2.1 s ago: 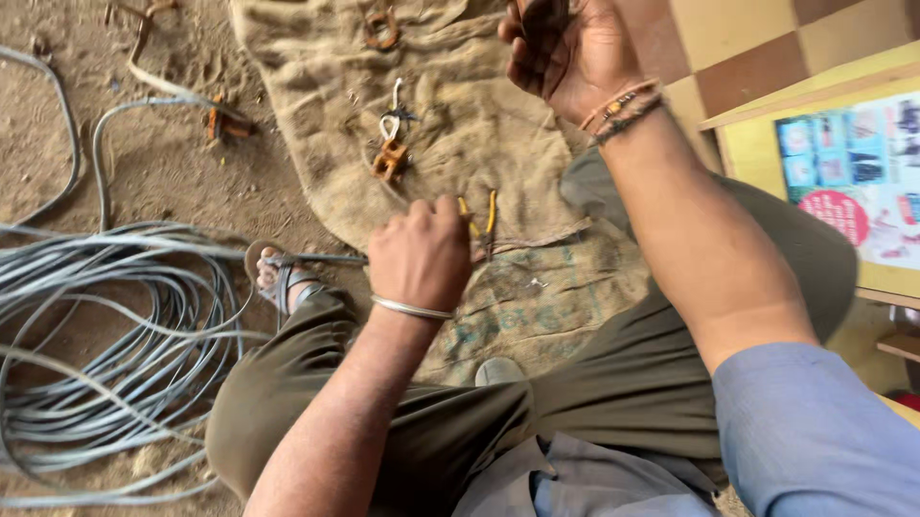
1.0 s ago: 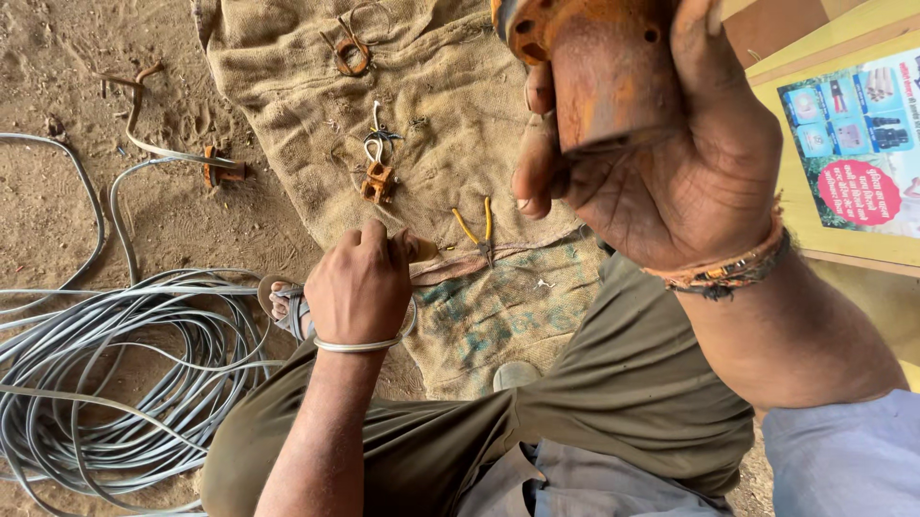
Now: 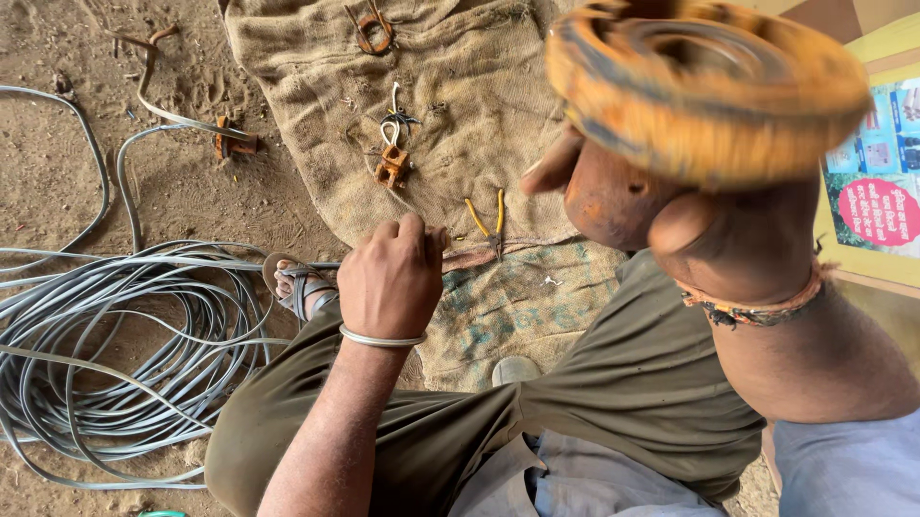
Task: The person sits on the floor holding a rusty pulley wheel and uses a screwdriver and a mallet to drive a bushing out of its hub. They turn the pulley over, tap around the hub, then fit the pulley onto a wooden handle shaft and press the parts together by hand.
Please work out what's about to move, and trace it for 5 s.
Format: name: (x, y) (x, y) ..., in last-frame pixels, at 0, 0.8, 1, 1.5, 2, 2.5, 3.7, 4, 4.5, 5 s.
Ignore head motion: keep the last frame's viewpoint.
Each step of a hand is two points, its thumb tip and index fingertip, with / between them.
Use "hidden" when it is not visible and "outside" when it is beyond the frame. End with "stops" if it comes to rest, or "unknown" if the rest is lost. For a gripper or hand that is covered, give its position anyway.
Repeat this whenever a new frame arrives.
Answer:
rusty orange pulley wheel with hub: (690, 115) (629, 350) (617, 352) (633, 272) (596, 146) (601, 179) (610, 185) (592, 187) (615, 177) (613, 194)
yellowish cylindrical shaft with metal ends: (444, 240) hidden hidden hidden hidden (411, 223) (411, 225) (422, 230) (441, 249) (433, 237)
left hand: (445, 232)/(414, 246) (451, 233)/(424, 244) (452, 234)/(424, 246) (450, 235)/(424, 248) (450, 245)/(429, 257) (369, 193)/(379, 183) (364, 195)/(381, 192) (394, 209)/(403, 202) (463, 246)/(444, 227) (451, 243)/(436, 219)
right hand: (742, 212)/(651, 68) (589, 345)/(607, 278) (588, 330)/(607, 279) (656, 254)/(625, 182) (595, 218)/(565, 184) (615, 226)/(589, 212) (636, 199)/(605, 208) (641, 186)/(606, 203) (610, 222)/(569, 178) (594, 247)/(566, 179)

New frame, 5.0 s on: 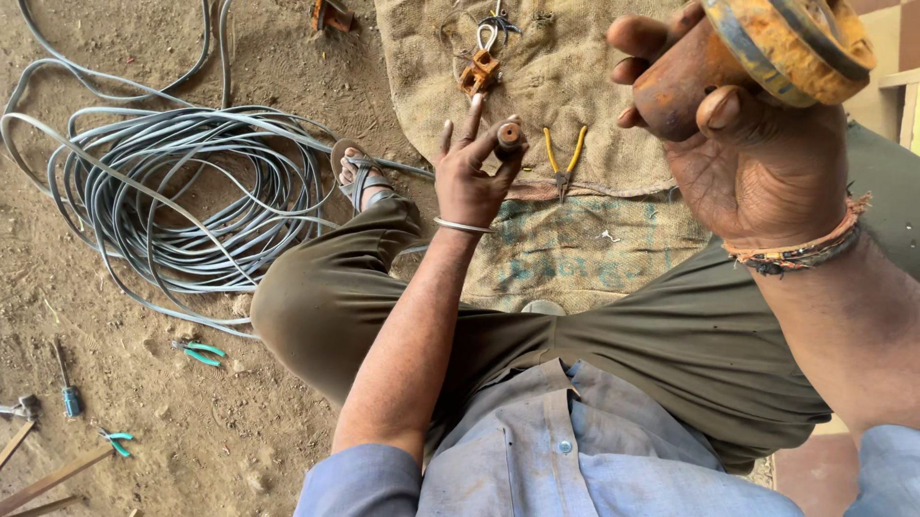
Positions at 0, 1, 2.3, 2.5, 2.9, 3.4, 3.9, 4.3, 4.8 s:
rusty orange pulley wheel with hub: (755, 57) (569, 213) (545, 196) (540, 182) (528, 186) (514, 186) (522, 183) (525, 188) (522, 192)
yellowish cylindrical shaft with metal ends: (507, 141) (513, 169) (499, 171) (503, 170) (519, 188) (516, 190) (525, 189) (524, 195) (525, 199)
left hand: (524, 153)/(516, 122) (564, 207)/(551, 172) (536, 193)/(524, 163) (476, 176)/(493, 149) (464, 178)/(512, 140) (447, 169)/(502, 136) (460, 172)/(520, 149) (483, 162)/(519, 152) (468, 176)/(517, 155)
right hand: (710, 118)/(700, 39) (533, 217)/(541, 166) (516, 205)/(514, 162) (511, 196)/(513, 150) (512, 213)/(520, 164) (580, 127)/(558, 106) (568, 119)/(517, 135) (574, 121)/(518, 142) (578, 129)/(531, 145)

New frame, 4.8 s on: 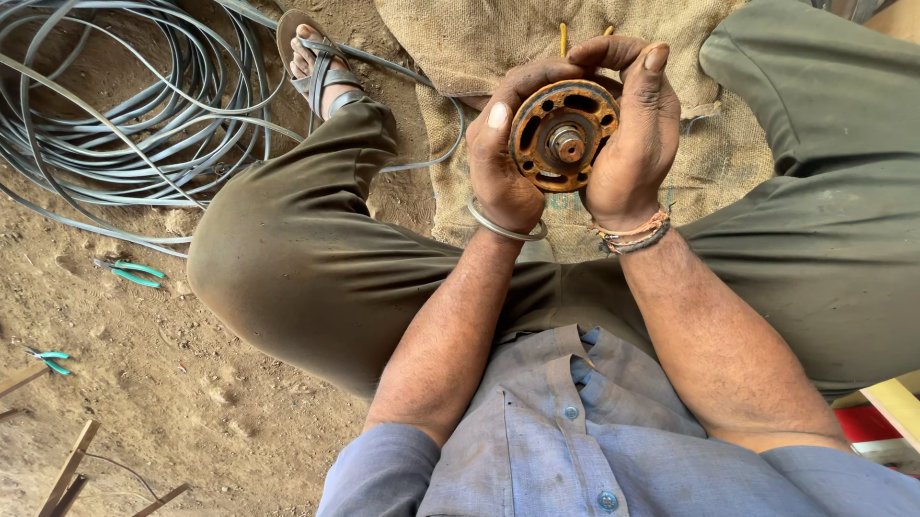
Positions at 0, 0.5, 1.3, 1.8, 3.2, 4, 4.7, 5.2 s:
right hand: (669, 58)/(585, 68) (666, 60)/(578, 70) (662, 67)/(576, 70) (644, 64)/(564, 70) (631, 60)/(566, 69) (633, 64)/(582, 79) stops

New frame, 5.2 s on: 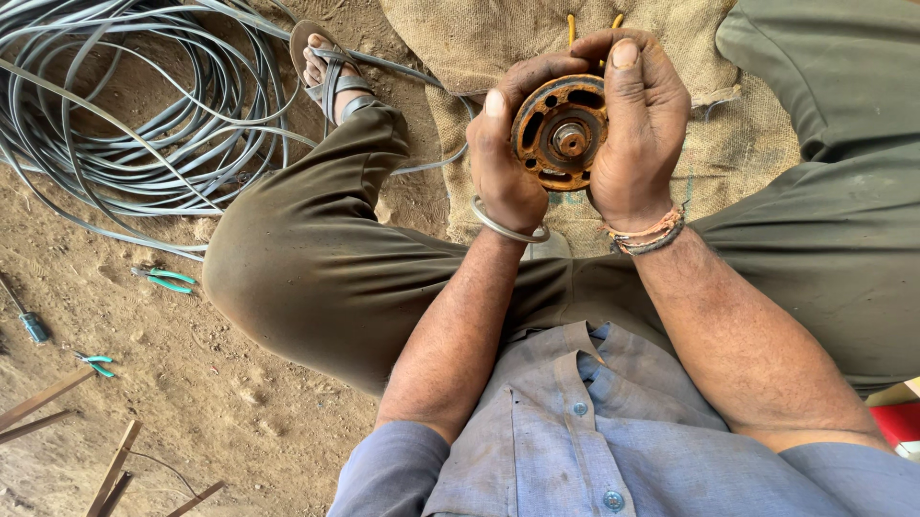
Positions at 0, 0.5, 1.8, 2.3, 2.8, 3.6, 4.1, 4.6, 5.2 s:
right hand: (629, 51)/(582, 66) (629, 54)/(582, 69) (660, 51)/(586, 66) (675, 51)/(589, 62) (670, 50)/(587, 63) (673, 46)/(588, 62) (667, 46)/(584, 66) (664, 49)/(585, 65) (675, 55)/(589, 63)

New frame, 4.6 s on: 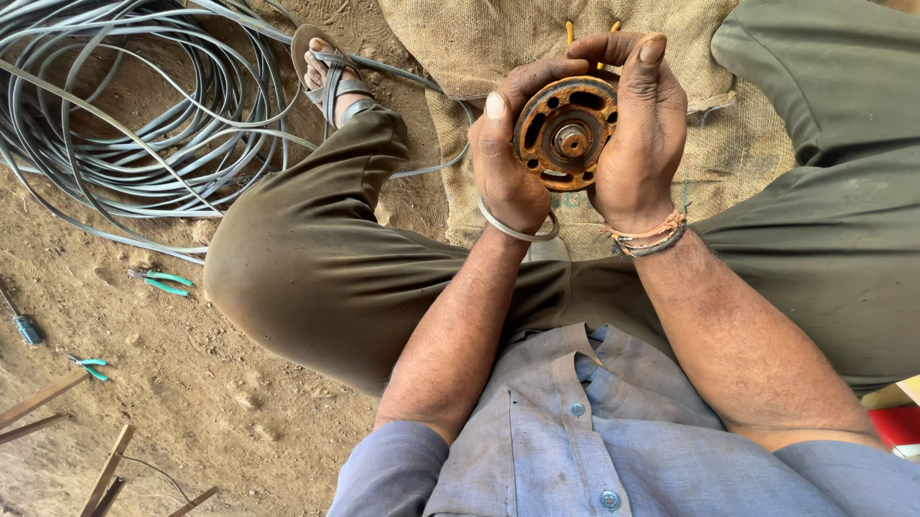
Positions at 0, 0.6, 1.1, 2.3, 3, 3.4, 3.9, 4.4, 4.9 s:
rusty orange pulley wheel with hub: (568, 134) (570, 135) (570, 135) (573, 137) (571, 134) (572, 133) (558, 136) (530, 71) (542, 62)
yellowish cylindrical shaft with metal ends: (572, 144) (574, 143) (573, 143) (574, 147) (573, 144) (573, 144) (560, 146) (515, 94) hidden
left hand: (487, 100)/(564, 76) (492, 104)/(568, 78) (491, 100)/(569, 77) (489, 102)/(572, 81) (484, 95)/(570, 78) (484, 93)/(570, 76) (481, 96)/(556, 72) (561, 7)/outside outside
right hand: (662, 53)/(584, 69) (673, 60)/(588, 67) (686, 63)/(587, 65) (703, 81)/(592, 63) (700, 70)/(588, 65) (696, 69)/(584, 65) (659, 75)/(575, 61) (599, 40)/(570, 17) outside

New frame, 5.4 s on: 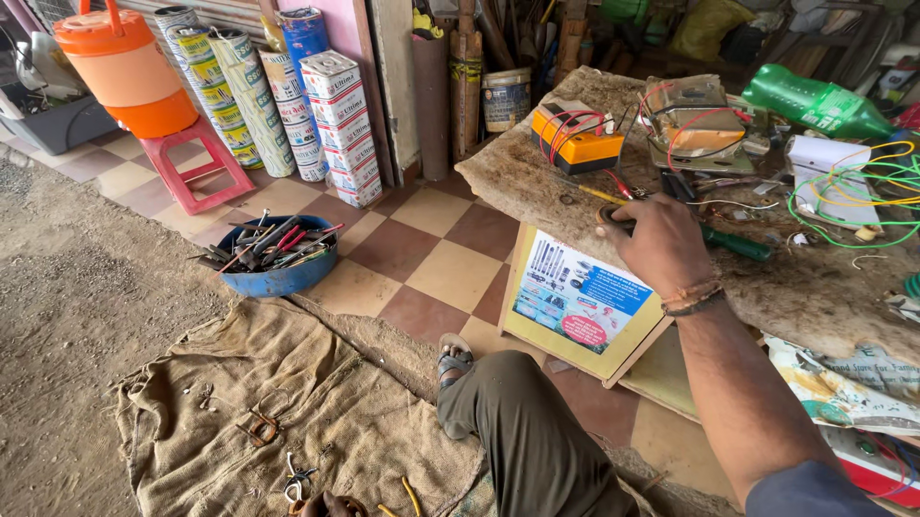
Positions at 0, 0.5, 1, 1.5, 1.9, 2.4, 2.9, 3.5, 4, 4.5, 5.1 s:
rusty orange pulley wheel with hub: (342, 507) outside outside (320, 498) (316, 488) (327, 484) (325, 479) (348, 475) (355, 475) (364, 476) (362, 478)
small rusty ring disc: (615, 218) (499, 312) (357, 410) (353, 426) (339, 422) (359, 411) (364, 388) (338, 416) (349, 469) stops
left hand: (340, 474)/(337, 476) (342, 494)/(328, 485) outside/(299, 510) (316, 480)/(307, 480) (315, 467)/(309, 473) (321, 468)/(316, 471) (338, 456)/(319, 467) (372, 466)/(332, 455) (386, 472)/(336, 455) (397, 483)/(342, 455) (396, 485)/(340, 454)
right hand: (600, 232)/(617, 218) (540, 301)/(485, 302) (380, 407)/(352, 410) (366, 426)/(352, 438) (343, 419)/(339, 432) (372, 402)/(355, 415) (377, 386)/(355, 396) (350, 435)/(341, 412) (361, 485)/(331, 456) stops

